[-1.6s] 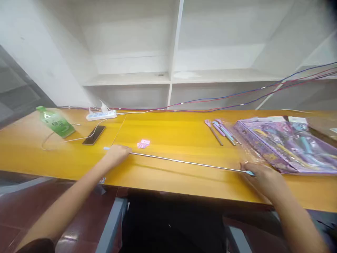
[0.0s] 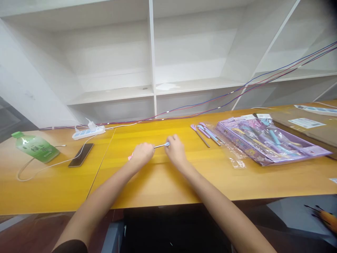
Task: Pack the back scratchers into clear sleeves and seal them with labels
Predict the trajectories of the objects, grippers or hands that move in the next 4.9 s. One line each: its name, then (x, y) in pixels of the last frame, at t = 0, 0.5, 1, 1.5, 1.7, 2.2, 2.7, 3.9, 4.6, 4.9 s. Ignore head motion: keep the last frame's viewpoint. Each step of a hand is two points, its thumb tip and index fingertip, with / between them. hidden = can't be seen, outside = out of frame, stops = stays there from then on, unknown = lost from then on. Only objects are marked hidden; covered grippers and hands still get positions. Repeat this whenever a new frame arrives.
blue telescopic back scratcher: (156, 147) (155, 156) (157, 155) (160, 159) (159, 159) (152, 150) (160, 147) (167, 158) stops
clear plastic sleeve: hidden hidden hidden (227, 152) (233, 147) (159, 134) (157, 138) (139, 137) (144, 135) (146, 133)
left hand: (151, 149)/(148, 152) (152, 157)/(149, 159) (157, 155)/(154, 158) (160, 159)/(157, 162) (160, 159)/(156, 163) (160, 152)/(158, 151) (163, 162)/(163, 151) (150, 146)/(146, 140) (154, 149)/(152, 143) (150, 145)/(144, 144)
right hand: (170, 144)/(168, 144) (164, 154)/(165, 154) (195, 152)/(197, 150) (235, 164)/(241, 169) (241, 160)/(248, 166) (159, 161)/(159, 162) (155, 151)/(155, 151) (162, 154)/(165, 164) (161, 152)/(163, 163) (161, 155)/(160, 146)

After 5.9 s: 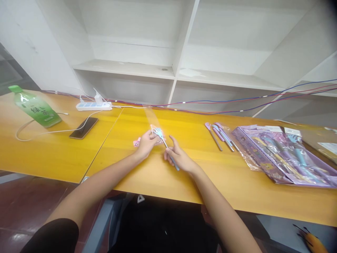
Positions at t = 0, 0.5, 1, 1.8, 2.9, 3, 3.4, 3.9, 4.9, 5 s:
blue telescopic back scratcher: (167, 149) (163, 141) (154, 137) (168, 137) (167, 136) (165, 133) (163, 128) (169, 128) stops
clear plastic sleeve: (154, 124) (149, 116) (143, 125) (167, 135) (167, 134) (165, 131) (162, 124) (169, 123) stops
left hand: (163, 136)/(159, 132) (161, 133)/(157, 131) (150, 127)/(148, 127) (173, 147)/(168, 148) (168, 142)/(167, 146) (168, 142)/(166, 145) (170, 145)/(169, 142) (173, 150)/(171, 147) (169, 150)/(167, 148) (169, 149)/(168, 147)
right hand: (165, 149)/(169, 136) (164, 150)/(166, 138) (164, 155)/(163, 148) (167, 146)/(172, 145) (173, 148)/(167, 143) (170, 150)/(166, 145) (168, 149)/(167, 149) (168, 149)/(169, 148) (168, 146)/(171, 148) (169, 146)/(170, 147)

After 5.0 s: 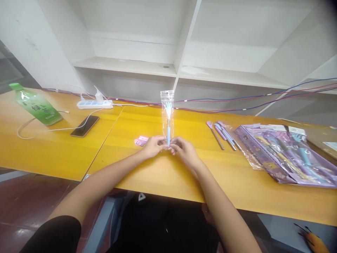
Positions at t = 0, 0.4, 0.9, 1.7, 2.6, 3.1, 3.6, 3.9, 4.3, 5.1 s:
blue telescopic back scratcher: (169, 125) (171, 126) (178, 152) (174, 160) (170, 162) (165, 156) (163, 157) (166, 161) (178, 176) (181, 183)
clear plastic sleeve: (168, 120) (171, 121) (177, 147) (173, 156) (169, 158) (163, 152) (161, 152) (165, 158) (177, 173) (180, 179)
small pink label: hidden hidden hidden hidden hidden hidden hidden (167, 131) (191, 130) (175, 134)
left hand: (170, 147)/(169, 146) (169, 148)/(170, 146) (171, 144)/(169, 141) (160, 130)/(160, 128) (155, 127)/(155, 125) (147, 122)/(149, 119) (147, 123)/(148, 120) (152, 127)/(154, 124) (164, 137)/(169, 135) (161, 133)/(172, 136)
right hand: (170, 145)/(171, 145) (172, 142)/(172, 141) (173, 141)/(173, 143) (165, 152)/(169, 154) (175, 141)/(171, 136) (153, 144)/(152, 135) unknown

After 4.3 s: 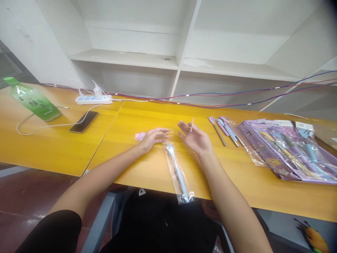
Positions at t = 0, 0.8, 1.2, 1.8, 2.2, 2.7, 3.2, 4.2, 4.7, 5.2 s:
blue telescopic back scratcher: (177, 172) (181, 180) (181, 181) (181, 182) (181, 182) (181, 181) (180, 181) (170, 168) (170, 168) (169, 173)
clear plastic sleeve: (177, 169) (180, 175) (180, 177) (180, 177) (180, 177) (180, 177) (179, 177) (169, 164) (169, 164) (169, 169)
small pink label: (192, 125) (176, 130) (173, 135) (172, 138) (171, 141) (171, 144) (170, 143) (167, 133) (167, 133) (166, 136)
left hand: (164, 133)/(169, 131) (161, 129)/(172, 132) (161, 129)/(170, 134) (160, 125)/(173, 133) (160, 126)/(172, 133) (158, 125)/(171, 131) (157, 124)/(170, 129) (166, 134)/(163, 132) (165, 135)/(163, 132) (167, 137)/(164, 137)
right hand: (191, 125)/(189, 126) (181, 128)/(180, 129) (176, 132)/(173, 133) (175, 134)/(171, 134) (173, 136)/(169, 136) (175, 136)/(172, 141) (169, 142)/(170, 139) (175, 138)/(168, 132) (178, 134)/(173, 140) (170, 135)/(174, 140)

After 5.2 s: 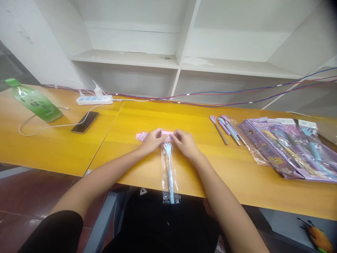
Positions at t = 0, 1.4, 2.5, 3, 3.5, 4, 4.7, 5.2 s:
blue telescopic back scratcher: (170, 172) (173, 171) hidden (291, 142) stops
clear plastic sleeve: (170, 169) (172, 168) hidden (290, 141) stops
small pink label: (167, 136) (168, 136) hidden (268, 117) stops
left hand: (168, 137)/(165, 136) (168, 137)/(166, 137) (162, 131)/(165, 135) (165, 138)/(168, 143) (167, 142)/(169, 147) (168, 143)/(169, 150) (169, 145)/(170, 151) (169, 146)/(171, 152)

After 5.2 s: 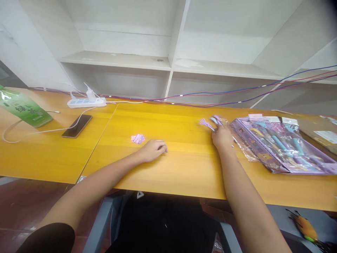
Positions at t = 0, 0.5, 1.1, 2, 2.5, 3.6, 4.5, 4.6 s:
metal back scratcher with purple claw: (213, 130) (175, 137) (192, 138) (198, 133) stops
purple handle grip: (212, 127) (166, 135) (163, 142) (162, 139) stops
left hand: (164, 147)/(166, 154) (159, 141)/(160, 131) (164, 143)/(166, 142) (164, 138)/(164, 139) (161, 138)/(160, 137) (161, 140)/(160, 139) stops
right hand: (214, 132)/(215, 126) (176, 138)/(171, 135) (185, 132)/(180, 135) (194, 124)/(188, 132) (197, 123)/(190, 132) (197, 123)/(192, 132) (187, 127)/(188, 134) (187, 127)/(187, 134)

